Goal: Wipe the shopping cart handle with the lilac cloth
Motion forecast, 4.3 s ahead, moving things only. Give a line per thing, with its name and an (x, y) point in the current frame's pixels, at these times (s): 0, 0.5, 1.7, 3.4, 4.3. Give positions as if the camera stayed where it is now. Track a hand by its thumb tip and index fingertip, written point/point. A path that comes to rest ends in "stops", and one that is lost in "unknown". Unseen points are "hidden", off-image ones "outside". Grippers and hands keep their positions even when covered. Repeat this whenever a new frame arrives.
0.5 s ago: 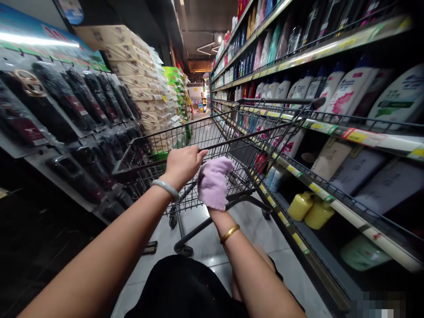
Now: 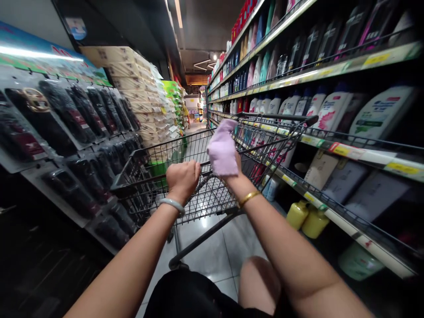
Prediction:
lilac cloth: hidden (208, 163) (246, 174) (217, 197) (208, 208)
black wire shopping cart: (202, 172) (195, 184) (201, 183) (205, 177) (206, 180)
left hand: (199, 163)/(194, 172) (194, 171)/(191, 177) (189, 170)/(183, 177) (202, 170)/(202, 165) (204, 172)/(203, 166)

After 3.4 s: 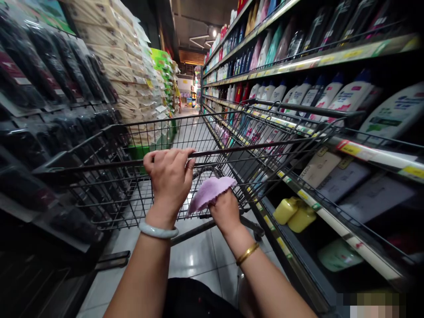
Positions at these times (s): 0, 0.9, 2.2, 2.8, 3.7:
lilac cloth: (209, 192) (198, 204) (217, 180) (211, 189) (241, 143)
black wire shopping cart: (199, 168) (199, 172) (205, 161) (217, 159) (205, 171)
left hand: (195, 158)/(195, 152) (197, 160)/(197, 152) (186, 151)/(184, 146) (203, 149)/(200, 139) (232, 145)/(224, 149)
right hand: (212, 200)/(210, 187) (207, 207)/(200, 200) (231, 184)/(226, 178) (229, 189)/(221, 184) (246, 143)/(243, 136)

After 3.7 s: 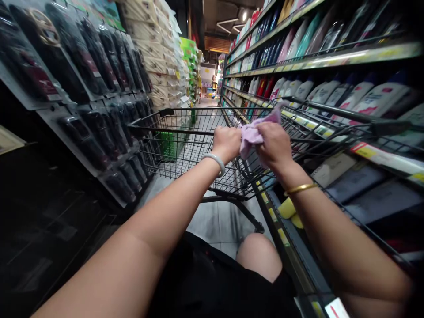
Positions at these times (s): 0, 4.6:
black wire shopping cart: (222, 155) (234, 150)
left hand: (247, 135)/(240, 139) (233, 129)/(225, 139)

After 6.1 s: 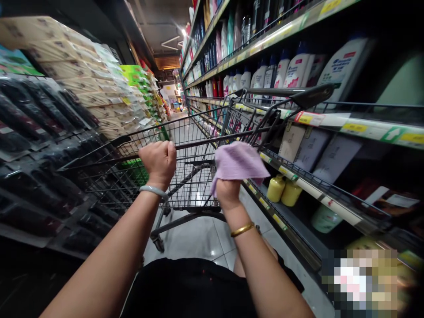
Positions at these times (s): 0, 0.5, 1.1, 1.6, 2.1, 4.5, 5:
lilac cloth: (238, 164) (239, 157) (255, 152) (239, 159) (248, 156) hidden hidden
left hand: (172, 143)/(167, 157) (201, 135)/(202, 143) (213, 136)/(209, 148) (200, 136)/(196, 152) (197, 140)/(193, 156) stops
right hand: (225, 171)/(224, 155) (228, 164)/(226, 148) (237, 162)/(238, 150) (225, 168)/(225, 153) (234, 165)/(242, 144) unknown

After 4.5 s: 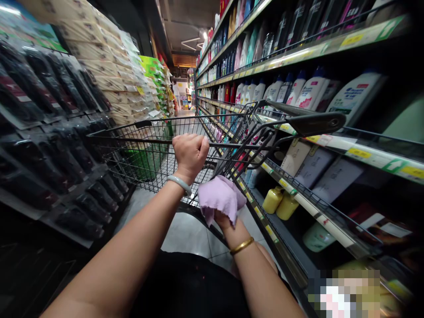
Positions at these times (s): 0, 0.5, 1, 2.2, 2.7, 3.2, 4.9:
lilac cloth: hidden hidden (233, 184) (232, 178) (229, 180) (219, 188) (187, 186)
black wire shopping cart: (195, 157) (195, 156) (197, 154) (202, 154) (199, 151) (191, 154) (177, 157)
left hand: (207, 138)/(202, 151) (209, 138)/(204, 151) (228, 208)/(225, 170) (226, 177)/(229, 175) (223, 179)/(225, 173) (209, 188)/(213, 181) (188, 182)/(181, 179)

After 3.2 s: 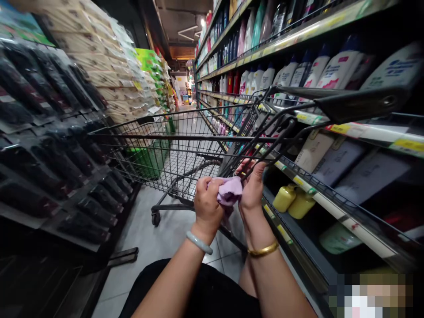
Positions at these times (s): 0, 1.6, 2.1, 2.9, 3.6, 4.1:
lilac cloth: (229, 192) (193, 191) (181, 188) (181, 189) (170, 185) (189, 180)
black wire shopping cart: (195, 155) (178, 159) (175, 157) (166, 149) (172, 140) (172, 140)
left hand: (217, 193)/(222, 184) (192, 186)/(184, 183) (184, 183)/(182, 180) (184, 184)/(179, 178) (181, 188)/(167, 178) (173, 187)/(169, 181)
right hand: (263, 162)/(242, 163) (241, 165)/(224, 166) (227, 167)/(214, 167) (187, 178)/(188, 171) (156, 193)/(167, 175) unknown

